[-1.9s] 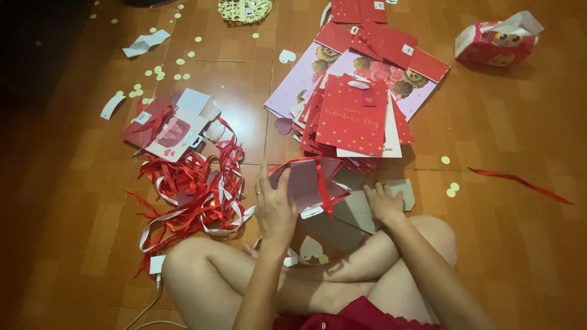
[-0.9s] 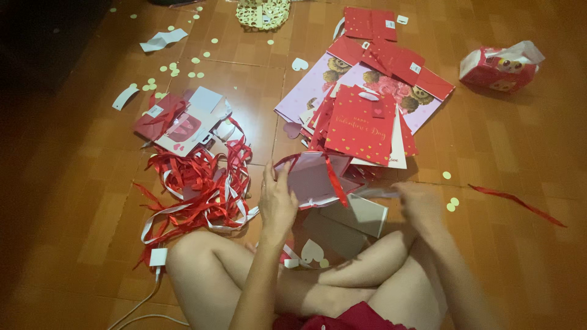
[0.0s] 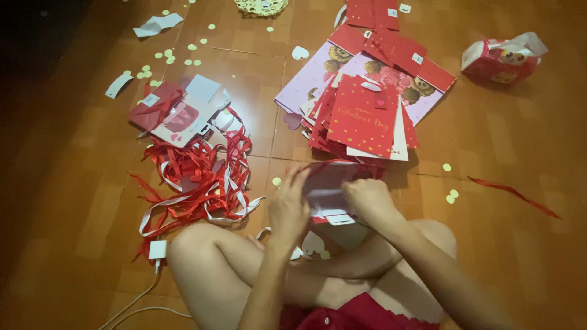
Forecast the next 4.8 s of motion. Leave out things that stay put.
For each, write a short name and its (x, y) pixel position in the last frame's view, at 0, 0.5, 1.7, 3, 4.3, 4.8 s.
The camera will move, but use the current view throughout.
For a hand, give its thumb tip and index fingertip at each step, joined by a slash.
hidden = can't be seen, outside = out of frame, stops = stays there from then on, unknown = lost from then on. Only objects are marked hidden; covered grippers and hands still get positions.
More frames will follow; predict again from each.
red Valentine's gift bag with dark heart tag: (328, 191) (326, 199) (323, 190) (318, 202) (363, 122) (362, 122)
stack of grey cardboard inserts: (344, 235) (344, 235) (344, 235) (344, 235) (344, 235) (349, 209)
left hand: (300, 200)/(306, 169) (305, 214)/(307, 179) (300, 189)/(294, 170) (305, 208)/(294, 177) (329, 241)/(334, 208) (330, 252)/(331, 208)
right hand: (347, 200)/(350, 193) (318, 184)/(313, 177) (347, 201)/(343, 182) (334, 209)/(336, 191) (397, 147)/(407, 137) (346, 203)/(361, 188)

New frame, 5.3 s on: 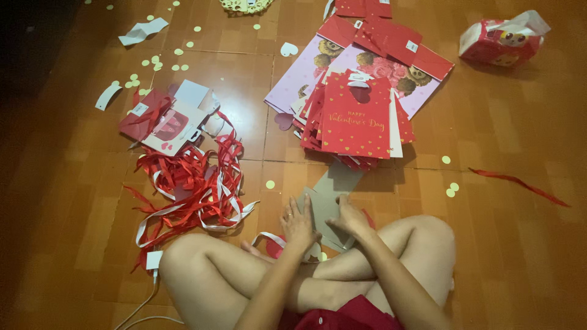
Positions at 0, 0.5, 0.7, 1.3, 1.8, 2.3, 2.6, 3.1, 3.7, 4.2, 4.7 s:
stack of grey cardboard inserts: (328, 215) (322, 224) (326, 219) (316, 221) (319, 221) (313, 190) (307, 186) (307, 177) (327, 184) (409, 208) (409, 208)
left hand: (319, 236)/(304, 193) (312, 219)/(303, 202) (315, 208)/(307, 197) (289, 188)/(278, 187) (293, 189)/(282, 187) (318, 199)/(315, 171) (305, 199)/(304, 166) (303, 184)/(296, 177) (317, 183)/(315, 176) (339, 176)/(335, 158) (349, 140)/(341, 118)
right hand: (326, 221)/(339, 199) (327, 227)/(333, 211) (328, 220)/(332, 204) (316, 217)/(318, 208) (326, 222)/(317, 196) (325, 195)/(321, 180) (323, 194)/(318, 180) (324, 183)/(329, 168) (345, 190)/(338, 178) (388, 177)/(391, 170) (353, 138)/(360, 123)

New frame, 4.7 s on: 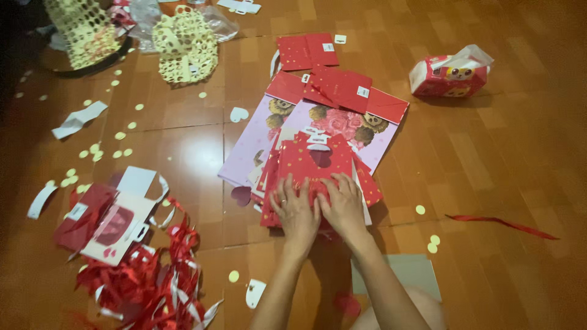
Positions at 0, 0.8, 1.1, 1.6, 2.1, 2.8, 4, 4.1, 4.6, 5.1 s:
red Valentine's gift bag with dark heart tag: (316, 176) (316, 195) (329, 196) (337, 198) (335, 200) (313, 186) hidden hidden hidden hidden
red Valentine's gift bag with pink heart tag: hidden hidden hidden (406, 206) (396, 215) (353, 198) (333, 188) (334, 190) (335, 198) (322, 249)
stack of red gift bags: (316, 190) (314, 200) (312, 198) (316, 203) (316, 203) (322, 199) (328, 202) (328, 203) (331, 209) (330, 215)
left hand: (316, 200)/(304, 178) (312, 189)/(269, 166) (326, 182)/(286, 151) (329, 199)/(299, 172) (329, 200)/(296, 176) (313, 184)/(284, 175) (301, 183)/(277, 181) (304, 188)/(282, 182) (312, 204)/(301, 189) (297, 246)/(288, 217)
right hand: (321, 196)/(325, 179) (324, 201)/(357, 177) (349, 193)/(357, 181) (361, 192)/(375, 180) (419, 192)/(429, 191) (371, 198)/(386, 195) (369, 199)/(367, 199) (368, 200)/(368, 201) (361, 205)/(368, 198) (361, 228)/(376, 205)

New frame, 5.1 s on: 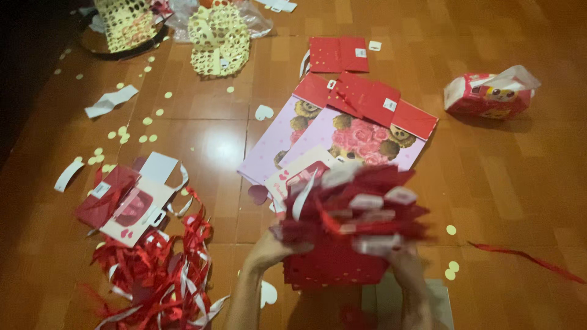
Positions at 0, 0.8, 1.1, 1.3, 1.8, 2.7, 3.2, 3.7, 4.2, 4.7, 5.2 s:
red Valentine's gift bag with pink heart tag: (332, 257) (299, 310) (294, 329) outside outside outside outside outside outside outside (266, 299)
stack of red gift bags: (344, 225) (309, 276) (309, 294) (310, 301) (319, 298) (315, 314) (314, 313) (309, 302) (297, 309) (238, 313) (266, 295)
left hand: (307, 250)/(301, 220) (289, 284)/(279, 254) (284, 298)/(275, 235) (296, 292)/(295, 233) (299, 291)/(298, 239) (302, 288)/(309, 245) (299, 279)/(310, 248) (296, 296)/(308, 239) (282, 294)/(305, 246) (298, 228)/(299, 184) (316, 265)/(295, 240)
right hand: (374, 241)/(391, 219) (303, 285)/(279, 221) (302, 279)/(276, 239) (298, 281)/(275, 239) (393, 200)/(383, 174) (355, 229)/(340, 204) (335, 287)/(374, 226) (333, 273)/(345, 214) (329, 276)/(331, 240) (308, 258)/(312, 243) (318, 307)/(313, 306)

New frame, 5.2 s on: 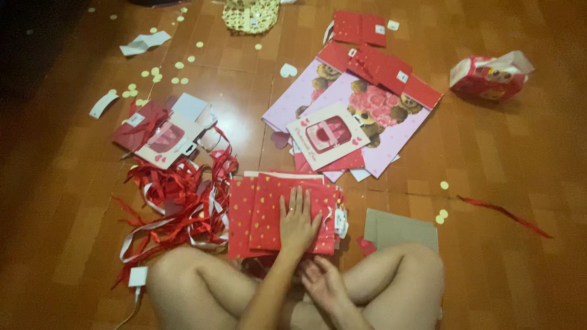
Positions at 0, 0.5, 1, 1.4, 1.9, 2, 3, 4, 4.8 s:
bunch of red and white ribbons: (179, 197) (179, 197) (190, 201) (191, 196) (198, 196) (197, 196) (154, 171) (386, 211) (384, 212)
left hand: (321, 214)/(305, 191) (308, 204)/(300, 181) (228, 214)/(209, 179) (220, 231)/(193, 195) (218, 217)/(187, 174) (218, 211)/(193, 171) (228, 189)/(169, 152) (336, 233)/(321, 201) (325, 232)/(313, 214)
right hand: (318, 254)/(313, 254) (310, 224)/(315, 202) (230, 213)/(223, 186) (215, 237)/(200, 197) (233, 224)/(204, 196) (231, 222)/(207, 189) (230, 168)/(226, 148) (367, 221)/(375, 195) (332, 217)/(327, 210)

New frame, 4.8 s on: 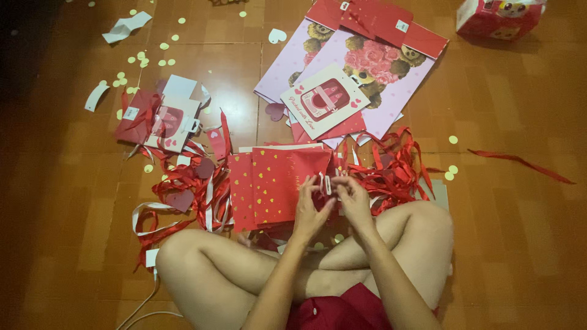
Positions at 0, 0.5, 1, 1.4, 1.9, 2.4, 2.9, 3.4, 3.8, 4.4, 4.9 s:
red Valentine's gift bag with pink heart tag: (289, 186) (289, 185) (290, 185) (290, 183) (288, 180) (281, 175) (292, 100) (290, 111) stops
left hand: (332, 201)/(319, 185) (318, 199)/(312, 183) (320, 199)/(314, 181) (325, 199)/(319, 181) (318, 205)/(319, 174) (313, 203)/(306, 171) (315, 199)/(313, 185) (318, 200)/(307, 184) (312, 195)/(302, 177) (324, 207)/(307, 180) (301, 197)/(297, 187)
right hand: (337, 186)/(332, 179) (322, 201)/(322, 193) (328, 199)/(331, 197) (328, 191)/(330, 177) (342, 177)/(335, 170) (320, 193)/(322, 170) (328, 110)/(334, 97) (332, 172)/(330, 168) (325, 187)/(326, 177) (327, 183)/(328, 173) (319, 199)/(315, 194)

